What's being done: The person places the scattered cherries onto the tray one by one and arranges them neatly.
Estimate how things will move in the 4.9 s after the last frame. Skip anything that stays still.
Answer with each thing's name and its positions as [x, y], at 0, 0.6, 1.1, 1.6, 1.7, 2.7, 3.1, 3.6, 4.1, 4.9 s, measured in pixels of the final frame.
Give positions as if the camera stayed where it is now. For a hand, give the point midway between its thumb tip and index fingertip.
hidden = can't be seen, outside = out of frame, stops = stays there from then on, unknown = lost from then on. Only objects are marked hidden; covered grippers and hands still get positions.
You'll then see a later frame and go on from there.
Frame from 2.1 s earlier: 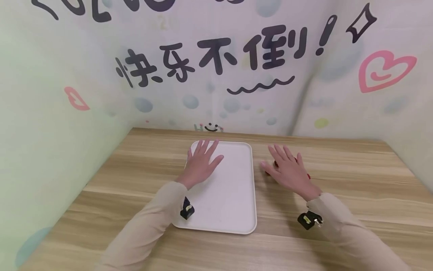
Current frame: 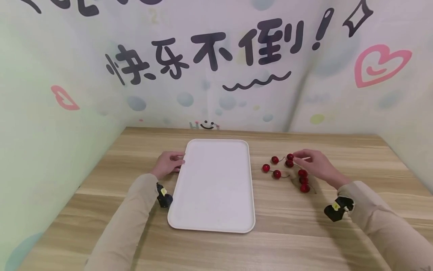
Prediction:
red cherry with stem: [289, 163] [289, 163] [289, 163] [289, 163] [289, 163] [292, 165] [292, 165] [293, 166] [289, 164] [255, 163]
right hand: [293, 157] [295, 163] [293, 166] [293, 166] [293, 167] [295, 161] [293, 160] [291, 157] [287, 155] [251, 154]

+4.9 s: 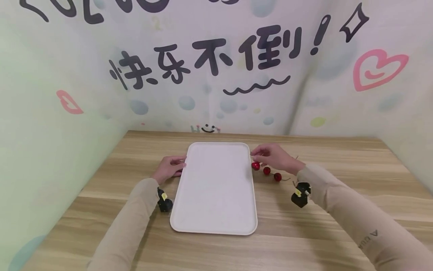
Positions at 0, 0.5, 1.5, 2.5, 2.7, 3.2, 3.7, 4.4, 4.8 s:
red cherry with stem: [256, 166] [227, 154] [201, 162] [196, 167] stops
right hand: [252, 157] [223, 147] [200, 155] [196, 161] [196, 162] [197, 161] [200, 155] [237, 159] [263, 159]

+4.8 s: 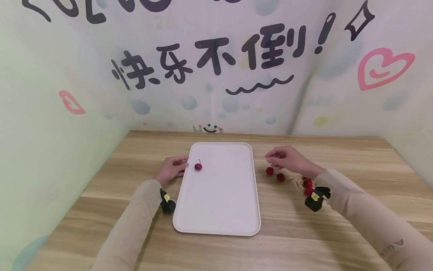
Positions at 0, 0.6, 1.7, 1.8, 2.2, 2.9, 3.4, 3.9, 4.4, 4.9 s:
right hand: [266, 159] [283, 172] [280, 177] [280, 177] [279, 177] [279, 177] [279, 179] stops

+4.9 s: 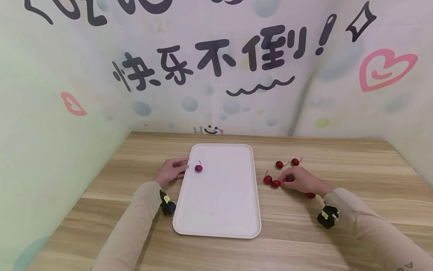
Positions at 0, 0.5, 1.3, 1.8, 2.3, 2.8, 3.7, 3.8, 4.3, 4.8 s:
red cherry with stem: [275, 183] [275, 186] [275, 186] [274, 186] [273, 185] [281, 184] [260, 180] [255, 180] [236, 172] [219, 168]
right hand: [279, 184] [277, 185] [276, 180] [274, 179] [273, 180] [270, 175] [257, 170] [253, 169] [232, 162] [216, 159]

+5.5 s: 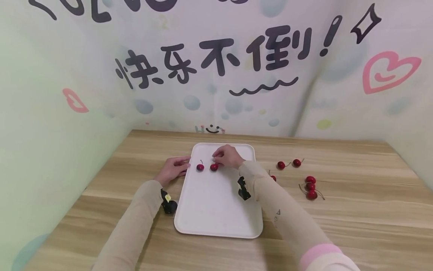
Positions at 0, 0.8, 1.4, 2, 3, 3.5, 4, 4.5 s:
right hand: [212, 159] [212, 161] [211, 162] [211, 161] [211, 161] [219, 156] [243, 163] [264, 166]

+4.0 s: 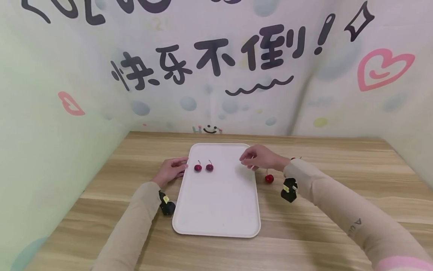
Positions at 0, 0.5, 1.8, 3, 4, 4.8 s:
red cherry with stem: [269, 178] [269, 178] [268, 179] [269, 182] [265, 183] [245, 176]
right hand: [241, 162] [261, 165] [262, 172] [260, 173] [259, 172] [237, 167]

